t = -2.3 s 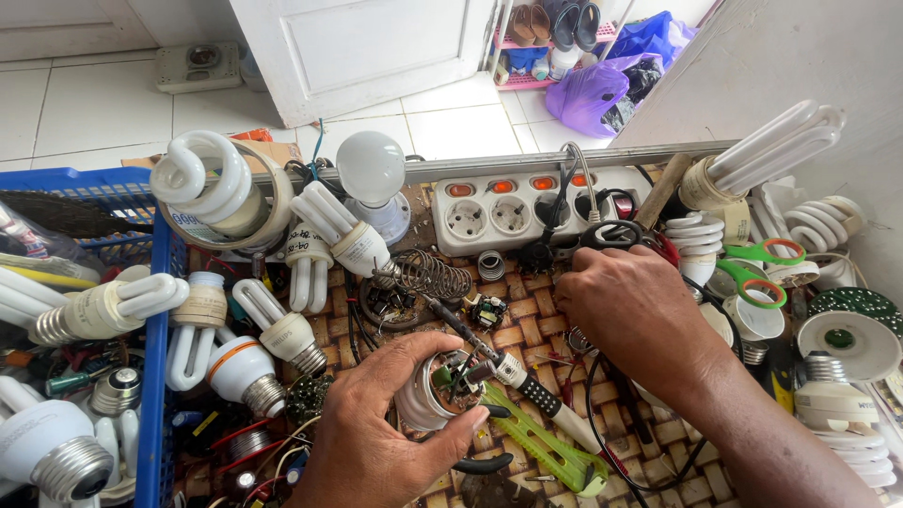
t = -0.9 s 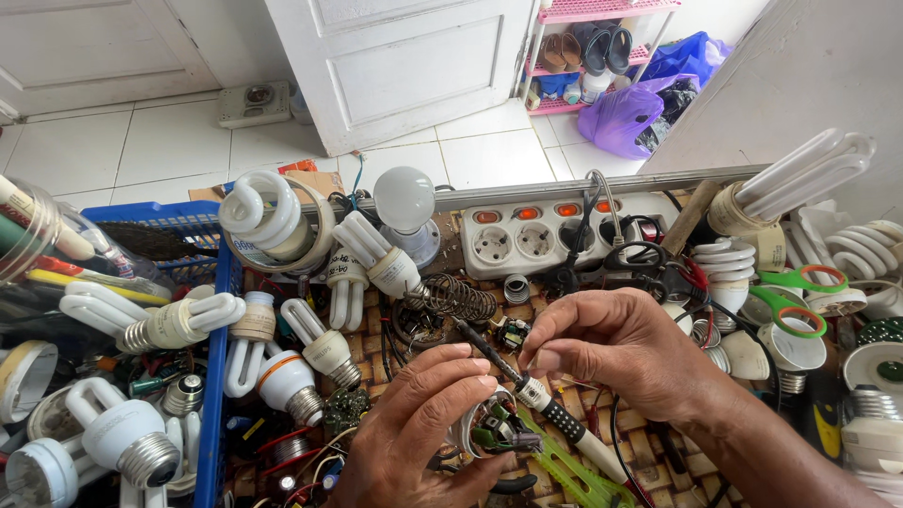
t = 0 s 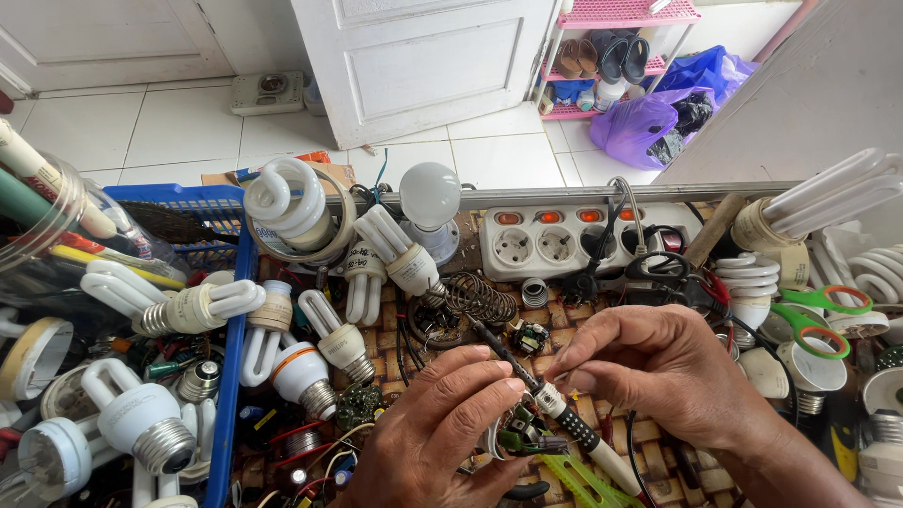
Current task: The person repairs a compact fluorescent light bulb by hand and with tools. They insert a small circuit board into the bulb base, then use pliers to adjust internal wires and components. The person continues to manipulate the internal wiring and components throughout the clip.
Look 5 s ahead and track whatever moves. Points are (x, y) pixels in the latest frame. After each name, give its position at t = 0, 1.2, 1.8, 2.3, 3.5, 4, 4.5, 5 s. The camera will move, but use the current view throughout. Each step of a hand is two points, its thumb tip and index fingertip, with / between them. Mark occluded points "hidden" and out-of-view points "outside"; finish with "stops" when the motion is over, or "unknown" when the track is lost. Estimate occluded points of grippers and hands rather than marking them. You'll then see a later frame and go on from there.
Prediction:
short thin wire: (556, 378) (544, 393) (542, 395) (555, 393) (553, 397) (540, 401) stops
left hand: (533, 458)/(516, 387) (545, 461)/(526, 394) (542, 458)/(529, 399) (542, 457)/(524, 396) (517, 465)/(520, 390) (519, 471)/(512, 400) (539, 475)/(525, 406) (533, 460)/(517, 405)
right hand: (571, 382)/(564, 367) (556, 393)/(547, 381) (547, 395)/(547, 390) (530, 408)/(542, 402) (542, 405)/(544, 395) (538, 407)/(542, 400) (537, 414)/(545, 414) (531, 421)/(538, 414)

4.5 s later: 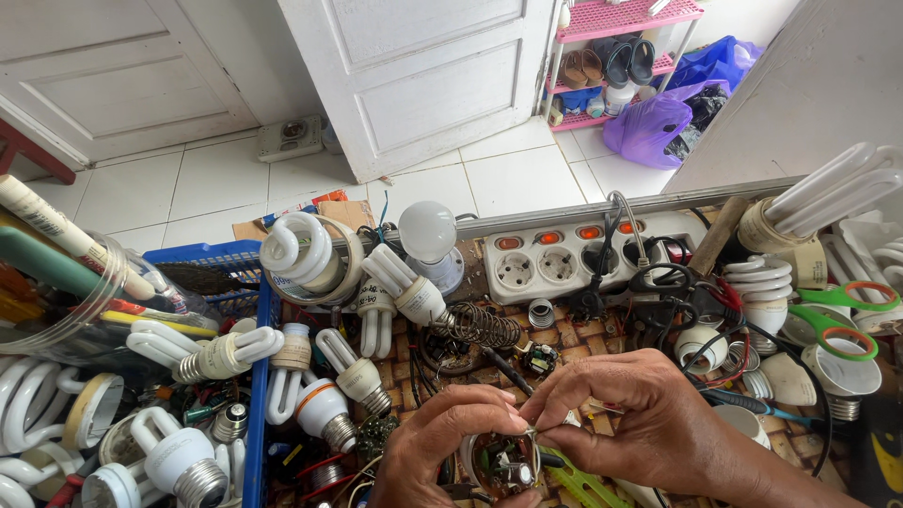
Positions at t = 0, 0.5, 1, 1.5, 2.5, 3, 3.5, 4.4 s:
white bulb base with circuit board: (502, 461) (496, 458) (492, 451) (493, 458) (486, 457) (486, 447) (476, 451) (487, 455)
short thin wire: (533, 428) (529, 426) (524, 423) hidden hidden (515, 428) (504, 423) hidden
left hand: (540, 494)/(520, 427) (534, 480)/(513, 426) (523, 469)/(515, 423) (515, 480)/(523, 433) (514, 468)/(514, 435) (501, 473)/(513, 431) (492, 464)/(498, 423) (507, 470)/(514, 433)
right hand: (532, 434)/(540, 434) (526, 441)/(534, 434) (529, 443)/(529, 428) (554, 456)/(526, 434) (527, 455)/(530, 429) (518, 432)/(527, 444) (523, 414)/(512, 418) (530, 457)/(528, 431)

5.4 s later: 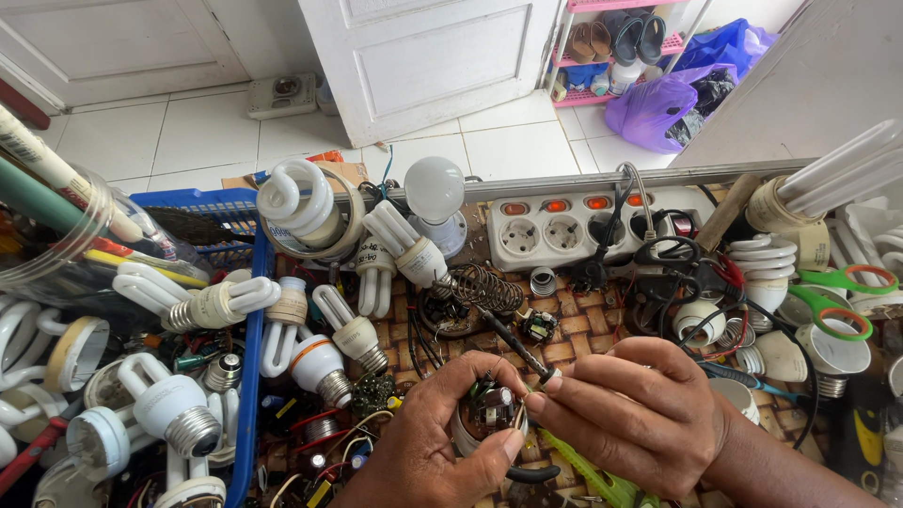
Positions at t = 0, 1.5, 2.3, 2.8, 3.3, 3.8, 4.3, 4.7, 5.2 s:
white bulb base with circuit board: (488, 418) (473, 401) (469, 396) (483, 414) (476, 410) (484, 420) (474, 438) (482, 436) (486, 432)
short thin wire: (522, 412) (504, 395) (501, 390) (517, 410) (510, 405) (515, 411) (492, 416) (506, 416) (518, 425)
left hand: (514, 431)/(518, 399) (498, 416)/(502, 385) (493, 406)/(497, 372) (501, 437)/(513, 396) (499, 430)/(505, 387) (495, 445)/(505, 385) (480, 444)/(475, 411) (513, 449)/(501, 405) (520, 449)/(512, 406)
right hand: (568, 417)/(533, 403) (525, 396)/(531, 376) (549, 377)/(526, 359) (548, 424)/(533, 396) (526, 411)/(520, 390) (536, 403)/(525, 405) (523, 437)/(505, 422) (530, 436)/(517, 413) (540, 432)/(529, 413)

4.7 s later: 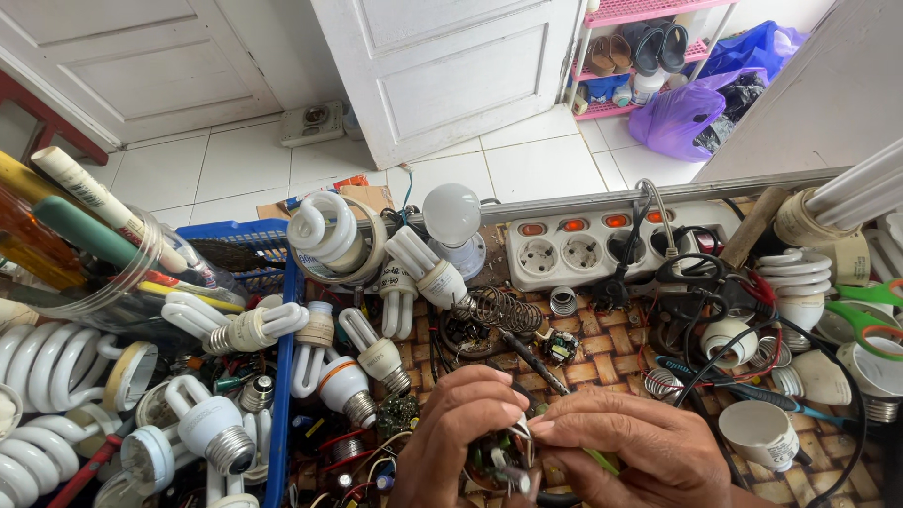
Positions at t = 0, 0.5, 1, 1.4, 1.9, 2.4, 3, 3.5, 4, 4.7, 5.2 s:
white bulb base with circuit board: (501, 454) (506, 451) (506, 448) (505, 446) (515, 446) (517, 445) (516, 445) (519, 447) (515, 445) (513, 446) (518, 440)
short thin wire: (526, 435) (538, 444) (537, 444) (533, 444) (545, 431) (550, 437) (548, 438) (551, 436) (550, 437) (550, 422) (551, 411)
left hand: (530, 468)/(519, 424) (539, 468)/(531, 425) (539, 465)/(531, 420) (539, 464)/(530, 421) (542, 465)/(534, 413) (544, 465)/(538, 416) (543, 466)/(537, 419) (547, 468)/(542, 423) (539, 468)/(538, 419) (539, 470)/(538, 416) (554, 474)/(531, 408)
right hand: (550, 455)/(537, 433) (559, 452)/(548, 432) (556, 462)/(540, 429) (563, 478)/(538, 434) (555, 438)/(545, 431) (561, 432)/(548, 429) (554, 440)/(549, 422) (551, 436)/(556, 426) (557, 438)/(550, 421) (565, 445)/(558, 435) (576, 417)/(559, 407)

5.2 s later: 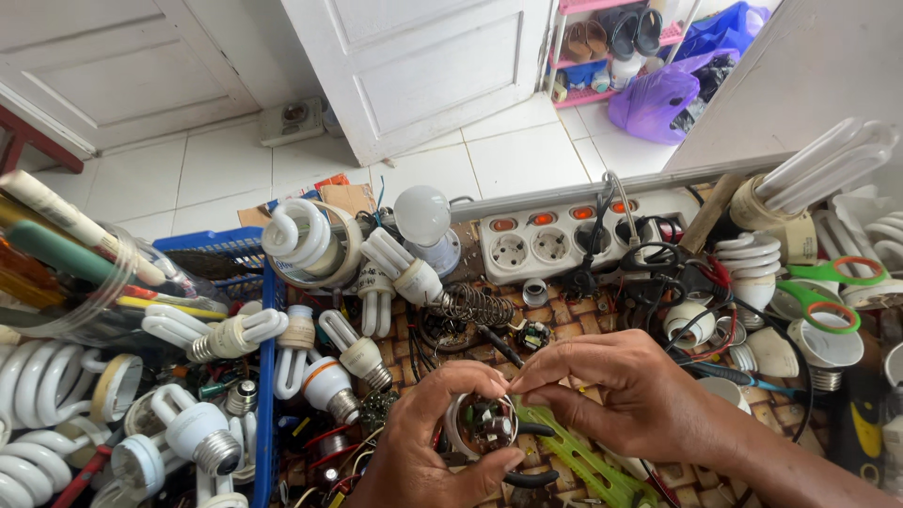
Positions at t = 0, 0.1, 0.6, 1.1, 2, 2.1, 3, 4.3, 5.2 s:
white bulb base with circuit board: (483, 423) (482, 420) (475, 422) (472, 415) (441, 370) (445, 362) (525, 343) (543, 482) (501, 373)
short thin wire: (511, 395) (510, 392) (495, 408) hidden hidden hidden hidden hidden hidden
black test cable with red and black clips: hidden hidden hidden hidden hidden hidden (652, 357) (623, 293) (702, 276)
left hand: (515, 452)/(494, 394) (522, 455)/(498, 385) (519, 441)/(476, 401) (507, 437)/(471, 403) (469, 385)/(451, 335) (465, 373)/(454, 330) (577, 360)/(542, 331) outside/(594, 475) (551, 410)/(522, 341)
right hand: (533, 400)/(519, 391) (530, 393)/(512, 384) (517, 423)/(505, 396) (507, 454)/(496, 408) (597, 289)/(580, 269) (605, 269)/(589, 249) (616, 369)/(621, 345) (633, 271)/(610, 259) (749, 221)/(782, 131)

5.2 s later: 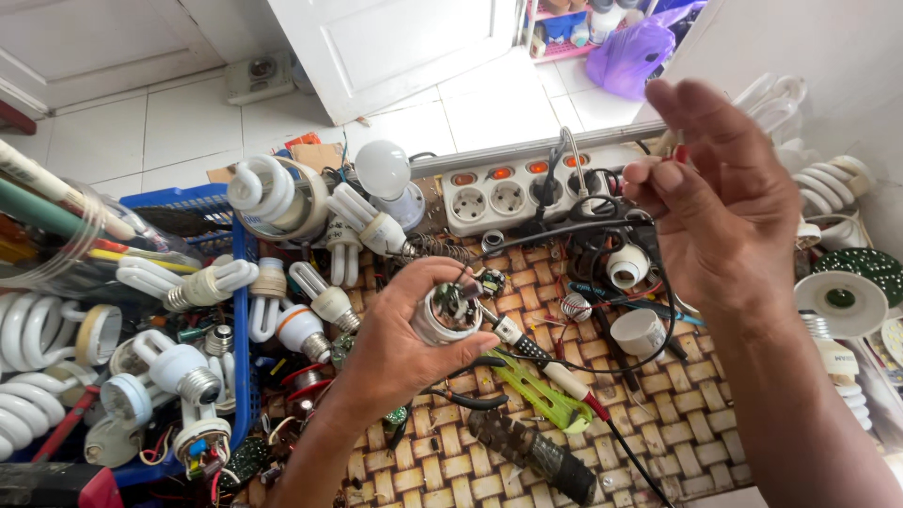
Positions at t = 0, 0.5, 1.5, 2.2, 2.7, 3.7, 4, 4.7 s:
white bulb base with circuit board: (449, 313) (475, 340) (462, 318) (453, 308) (474, 332) stops
black test cable with red and black clips: (621, 223) (562, 285) (542, 279) (531, 262) (529, 284) (540, 294) stops
left hand: (492, 343)/(468, 285) (515, 373)/(501, 314) (503, 341)/(475, 288) (491, 326)/(463, 280) (513, 354)/(491, 301) (519, 361)/(500, 307) stops
right hand: (661, 172)/(688, 89) (564, 299)/(548, 290) (579, 277)/(523, 257) (554, 259)/(512, 208) (541, 276)/(511, 260) (519, 299)/(512, 295) (519, 306)/(511, 302) (517, 309)/(505, 299)

